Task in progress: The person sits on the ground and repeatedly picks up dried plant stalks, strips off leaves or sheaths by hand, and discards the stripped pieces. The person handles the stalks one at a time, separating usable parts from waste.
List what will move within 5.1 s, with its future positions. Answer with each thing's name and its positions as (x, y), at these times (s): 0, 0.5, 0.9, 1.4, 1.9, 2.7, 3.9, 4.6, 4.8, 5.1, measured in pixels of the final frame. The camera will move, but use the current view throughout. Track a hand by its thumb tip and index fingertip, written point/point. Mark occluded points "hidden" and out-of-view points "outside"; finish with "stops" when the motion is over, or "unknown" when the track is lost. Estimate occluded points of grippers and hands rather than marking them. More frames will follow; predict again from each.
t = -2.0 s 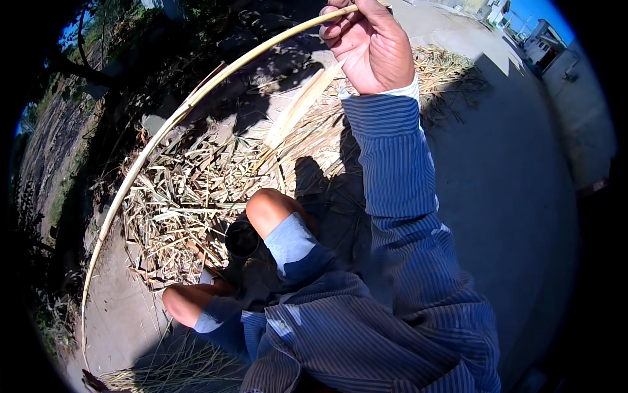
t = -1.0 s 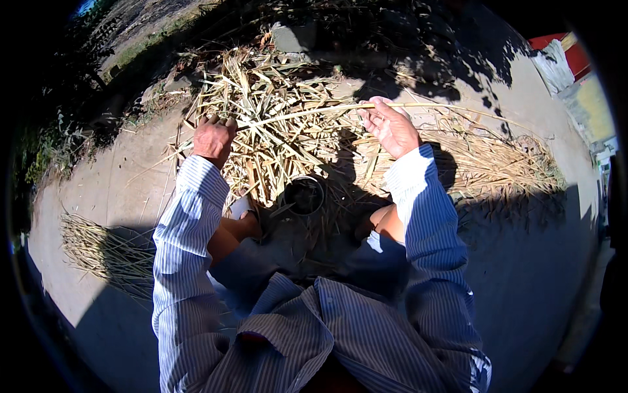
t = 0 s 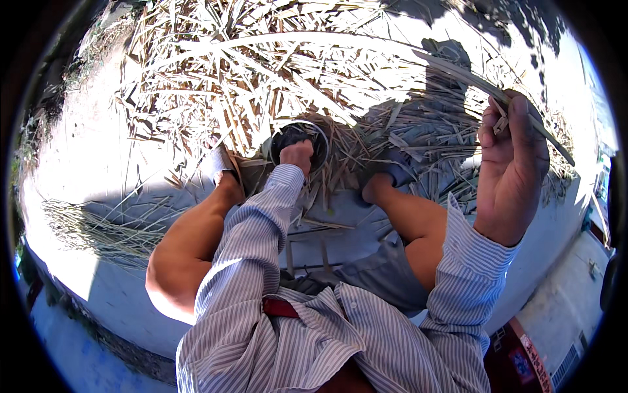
long dried plant stalk: (353, 39) (363, 38) (418, 46) (448, 73) (425, 72) (398, 57) (381, 34) (384, 80) (372, 57) (365, 20)
left hand: (304, 152)/(304, 148) (269, 95)/(258, 92) (328, 83)/(332, 57) (329, 66)/(318, 61) (322, 58)/(310, 12) (328, 71)/(327, 48) (189, 69)/(175, 35) (178, 22)/(167, 22) (300, 61)/(292, 24) (158, 69)/(143, 69)
right hand: (524, 106)/(506, 93) (515, 104)/(498, 94) (501, 89)/(501, 75) (485, 99)/(478, 80) (455, 75)/(437, 62) (465, 62)/(438, 53) (498, 65)/(477, 53) (448, 84)/(428, 63) (435, 59)/(416, 42) (493, 56)/(482, 44)

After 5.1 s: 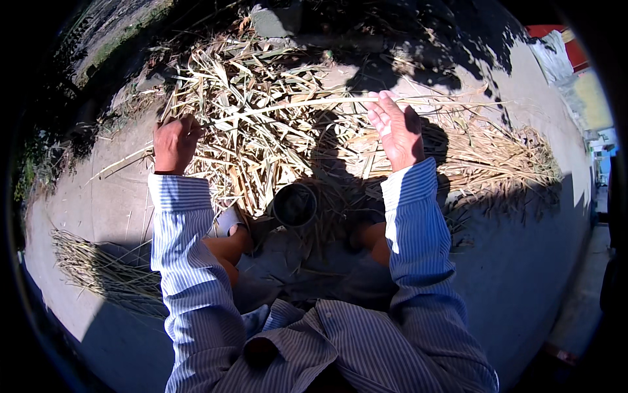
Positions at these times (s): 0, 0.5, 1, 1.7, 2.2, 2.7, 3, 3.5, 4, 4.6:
long dried plant stalk: (309, 102) (306, 112) (302, 116) (296, 107) (312, 108) (310, 111) (309, 107) (307, 109) (294, 103) (296, 119)
long dry leaf sheath: hidden (388, 90) (201, 38) hidden hidden hidden hidden hidden hidden hidden
left hand: (210, 128)/(202, 126) (277, 127)/(276, 113) (189, 87)/(185, 88) (249, 107)/(246, 106) (265, 119)/(254, 107) (287, 127)/(285, 109) (292, 119)/(289, 106) (228, 82)/(215, 76) (238, 115)/(230, 110) (205, 81)/(204, 83)
right hand: (380, 96)/(379, 93) (355, 103)/(351, 103) (368, 105)/(361, 101) (360, 103)/(355, 98) (380, 105)/(378, 100) (356, 104)/(352, 101) (366, 101)/(359, 99) (372, 101)/(369, 102) (372, 98)/(368, 100) (357, 103)/(355, 103)

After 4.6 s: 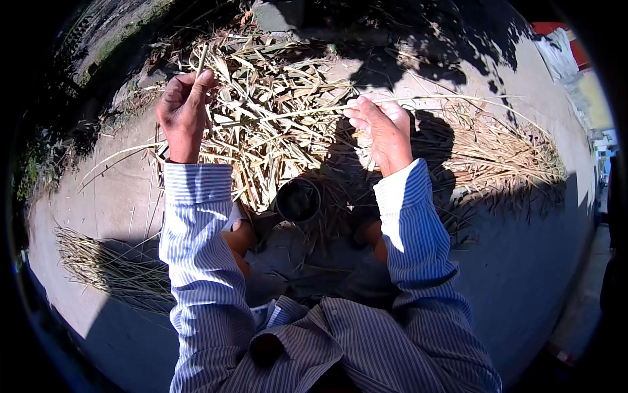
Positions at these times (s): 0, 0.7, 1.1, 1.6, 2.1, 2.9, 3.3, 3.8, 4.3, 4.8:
long dried plant stalk: (299, 113) (287, 103) (303, 112) (295, 106) (288, 99) (294, 104) (296, 111) (303, 111) (291, 118) (287, 122)
left hand: (204, 76)/(203, 78) (263, 117)/(255, 106) (311, 115)/(305, 108) (279, 110)/(267, 95) (267, 96)/(263, 92) (268, 115)/(261, 111) (294, 126)/(282, 117) (256, 86)/(247, 84) (300, 117)/(298, 116) (289, 119)/(284, 120)
right hand: (362, 97)/(360, 96) (371, 89)/(368, 91) (354, 96)/(350, 103) (367, 92)/(363, 96) (354, 92)/(351, 95) (391, 90)/(384, 92) (382, 93)/(375, 93) (377, 94)/(367, 97) (358, 97)/(353, 98) (349, 111)/(356, 106)

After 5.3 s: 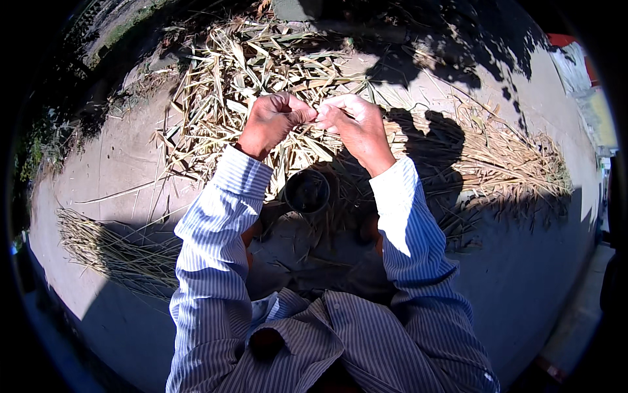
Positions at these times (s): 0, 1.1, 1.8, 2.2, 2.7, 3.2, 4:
long dried plant stalk: (240, 142) (190, 171) (124, 206) (129, 243) (118, 258) hidden hidden
left hand: (311, 111)/(308, 112) (312, 117)/(306, 111) (198, 122)/(202, 124) (214, 186)/(205, 185) (132, 237)/(128, 239) (182, 282)/(180, 273) (283, 163)/(281, 159)
right hand: (326, 107)/(324, 106) (341, 95)/(342, 105) (311, 107)/(321, 123) (239, 152)/(254, 159) (297, 155)/(306, 143) (426, 253)/(426, 255) (393, 215)/(397, 219)

